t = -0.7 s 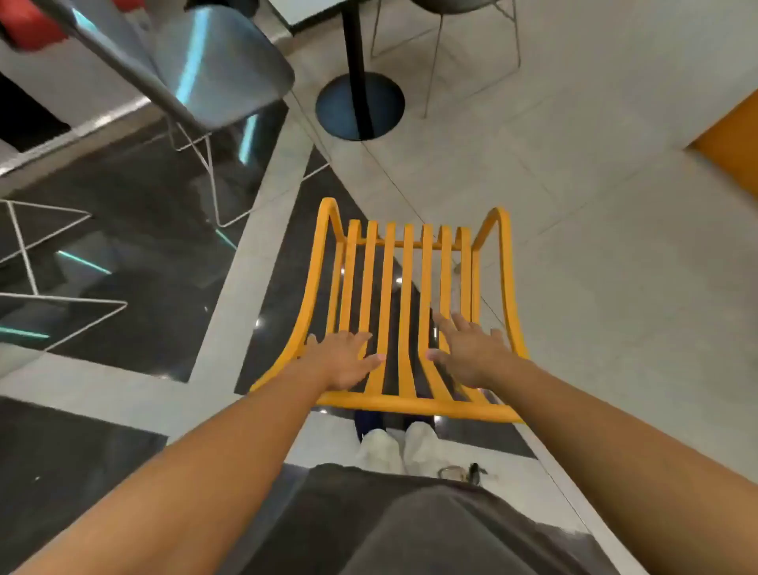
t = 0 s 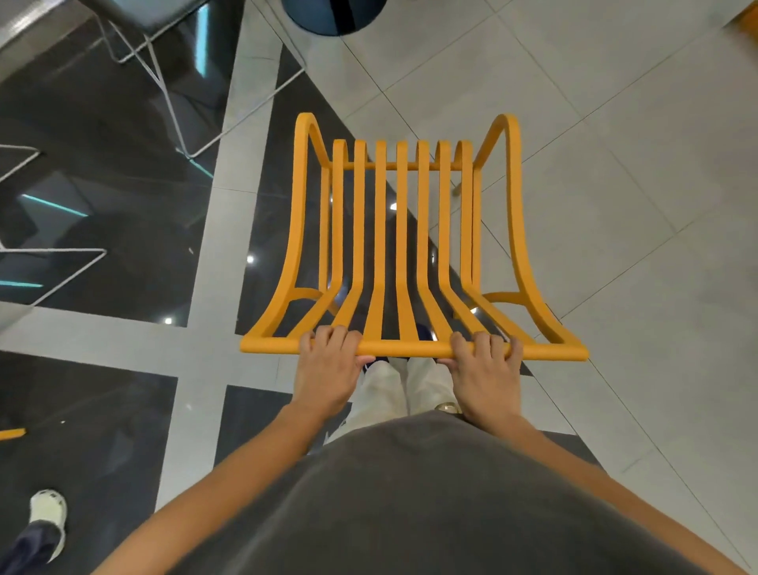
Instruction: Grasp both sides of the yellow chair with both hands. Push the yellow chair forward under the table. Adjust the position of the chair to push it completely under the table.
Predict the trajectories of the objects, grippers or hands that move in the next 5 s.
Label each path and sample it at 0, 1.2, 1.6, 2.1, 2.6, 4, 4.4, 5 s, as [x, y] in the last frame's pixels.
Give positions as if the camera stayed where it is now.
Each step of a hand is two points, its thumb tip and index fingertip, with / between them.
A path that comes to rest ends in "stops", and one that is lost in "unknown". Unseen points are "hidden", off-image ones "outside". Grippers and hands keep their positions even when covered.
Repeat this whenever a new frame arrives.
yellow slatted chair: [403, 251] [417, 123] [436, 52] outside outside outside outside outside
left hand: [370, 352]/[351, 342] [386, 201]/[368, 199] [401, 132]/[378, 132] [403, 30]/[379, 41] outside outside outside outside
right hand: [448, 356]/[462, 345] [470, 204]/[489, 202] [484, 128]/[503, 126] [485, 23]/[500, 24] outside outside outside outside

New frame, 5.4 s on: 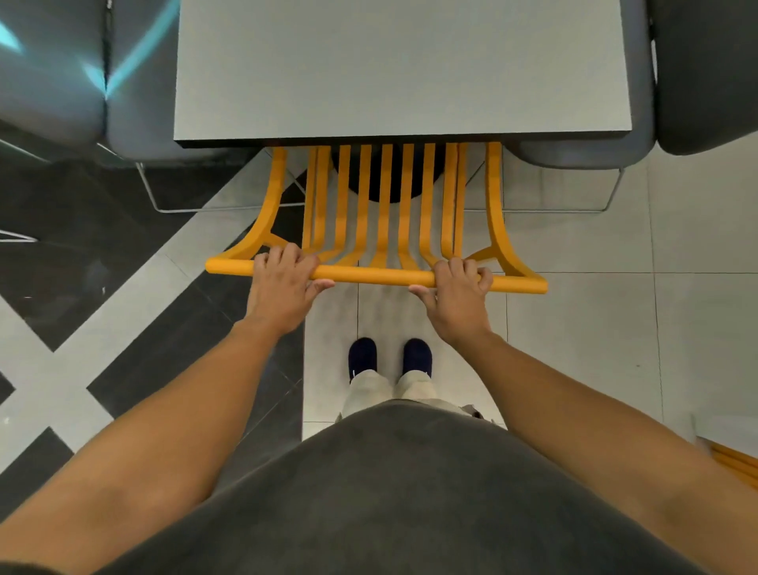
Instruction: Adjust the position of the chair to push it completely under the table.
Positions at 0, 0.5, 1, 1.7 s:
left hand: [329, 276]/[308, 268] [352, 280]/[329, 274] [353, 279]/[330, 275] [354, 246]/[340, 242]
right hand: [414, 283]/[437, 279] [432, 283]/[454, 277] [436, 280]/[453, 274] [437, 256]/[451, 253]

